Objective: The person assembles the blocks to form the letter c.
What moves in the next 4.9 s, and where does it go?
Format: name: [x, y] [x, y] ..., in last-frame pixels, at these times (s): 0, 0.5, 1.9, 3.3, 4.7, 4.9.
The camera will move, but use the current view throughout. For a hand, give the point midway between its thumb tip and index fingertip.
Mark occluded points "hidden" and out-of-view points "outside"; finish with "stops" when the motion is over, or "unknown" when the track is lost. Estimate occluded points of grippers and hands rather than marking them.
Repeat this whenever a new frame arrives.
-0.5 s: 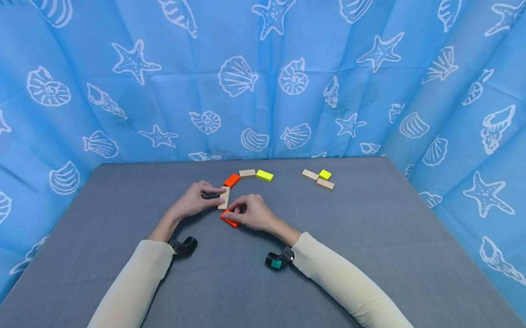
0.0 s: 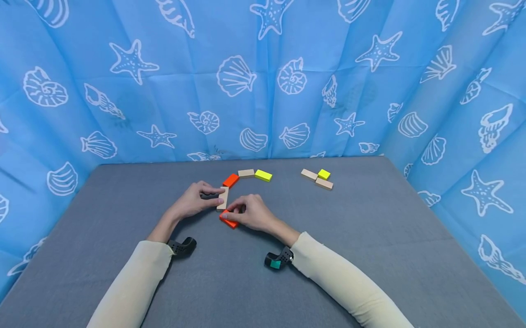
plain wooden block: [309, 174] [309, 174] [309, 174] [305, 173] [252, 220] [250, 222]
left hand: [229, 196] [228, 196] [229, 195] [239, 218] stops
right hand: [229, 215] [229, 214] [229, 214] [302, 170] [252, 222] [249, 225]

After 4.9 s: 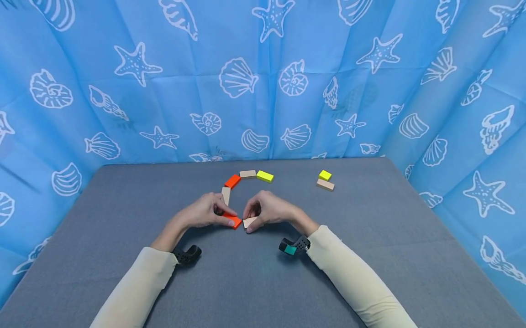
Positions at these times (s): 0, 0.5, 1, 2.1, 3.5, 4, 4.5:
right hand: [251, 226] [249, 226] [249, 226] [249, 227] [248, 228] [249, 226] [285, 185]

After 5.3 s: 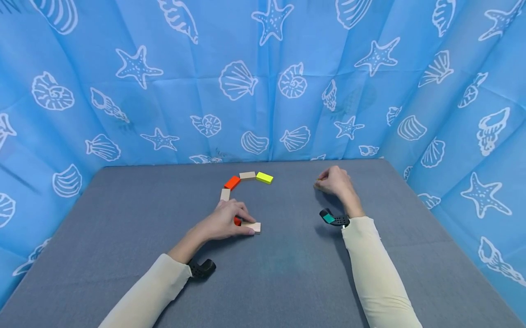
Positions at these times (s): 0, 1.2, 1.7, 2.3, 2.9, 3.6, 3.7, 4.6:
plain wooden block: [321, 186] [270, 220] stops
small yellow block: [324, 177] [324, 177] [324, 177] [324, 177] [324, 177] [307, 190] [303, 195] [286, 213]
left hand: [260, 228] [261, 228] [261, 228] [261, 228] [263, 226] [278, 222] stops
right hand: [322, 182] [272, 224] [270, 228] [269, 228] [311, 170] [307, 188] [303, 195] [288, 214]

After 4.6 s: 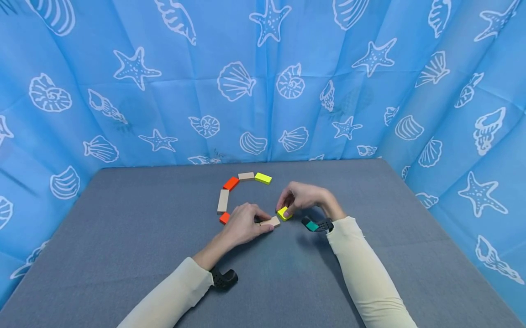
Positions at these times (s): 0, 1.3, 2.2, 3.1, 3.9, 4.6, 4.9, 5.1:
left hand: [278, 224] [278, 224] [278, 223] [276, 225] [261, 216] [243, 230] stops

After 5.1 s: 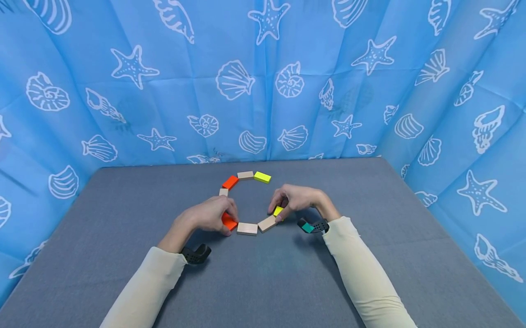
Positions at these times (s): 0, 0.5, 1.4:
left hand: [240, 231] [246, 231] [255, 229]

